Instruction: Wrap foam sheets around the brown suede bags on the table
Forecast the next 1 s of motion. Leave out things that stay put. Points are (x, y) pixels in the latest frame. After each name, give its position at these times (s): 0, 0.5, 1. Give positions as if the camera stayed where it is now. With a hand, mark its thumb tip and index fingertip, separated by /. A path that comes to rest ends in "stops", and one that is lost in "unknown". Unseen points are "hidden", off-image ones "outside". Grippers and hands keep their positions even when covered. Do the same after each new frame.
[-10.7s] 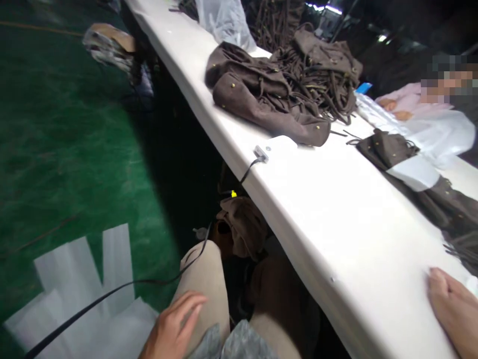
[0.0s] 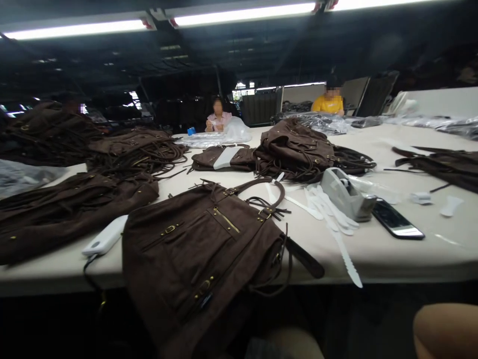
brown suede bag: (200, 257) (200, 257) (197, 248)

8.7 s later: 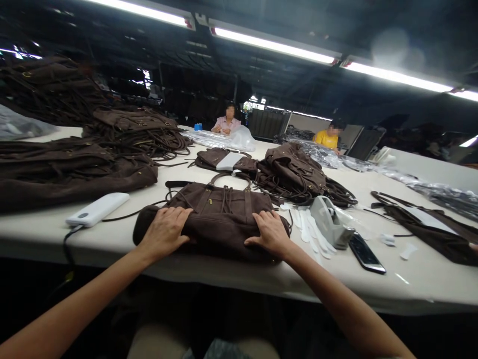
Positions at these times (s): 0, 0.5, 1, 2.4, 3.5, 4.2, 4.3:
left hand: (191, 234)/(191, 212) (188, 219)/(197, 217) (180, 223)/(196, 217) (153, 229)/(173, 215) (209, 194)/(213, 189) (237, 219)/(237, 206) (237, 220)/(236, 209)
right hand: (244, 241)/(252, 217) (256, 228)/(249, 221) (276, 235)/(267, 231) (260, 269)/(253, 247) (224, 257)/(221, 235) (275, 219)/(270, 212) (282, 214)/(279, 210)

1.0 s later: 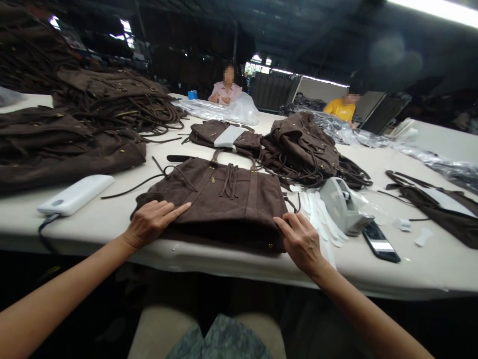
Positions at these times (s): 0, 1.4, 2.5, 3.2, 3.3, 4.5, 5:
brown suede bag: (218, 204) (218, 208) (210, 205) (211, 205) (211, 204) (202, 199) (203, 208)
left hand: (171, 211)/(190, 203) (141, 217)/(163, 201) (203, 177)/(208, 170) (238, 204)/(238, 189) (238, 205)/(237, 191) (237, 209)/(247, 196) (230, 196)/(230, 185)
right hand: (284, 225)/(273, 220) (264, 259)/(257, 238) (224, 250)/(219, 225) (284, 208)/(277, 199) (289, 197)/(286, 193) (255, 192)/(249, 189) (281, 213)/(274, 205)

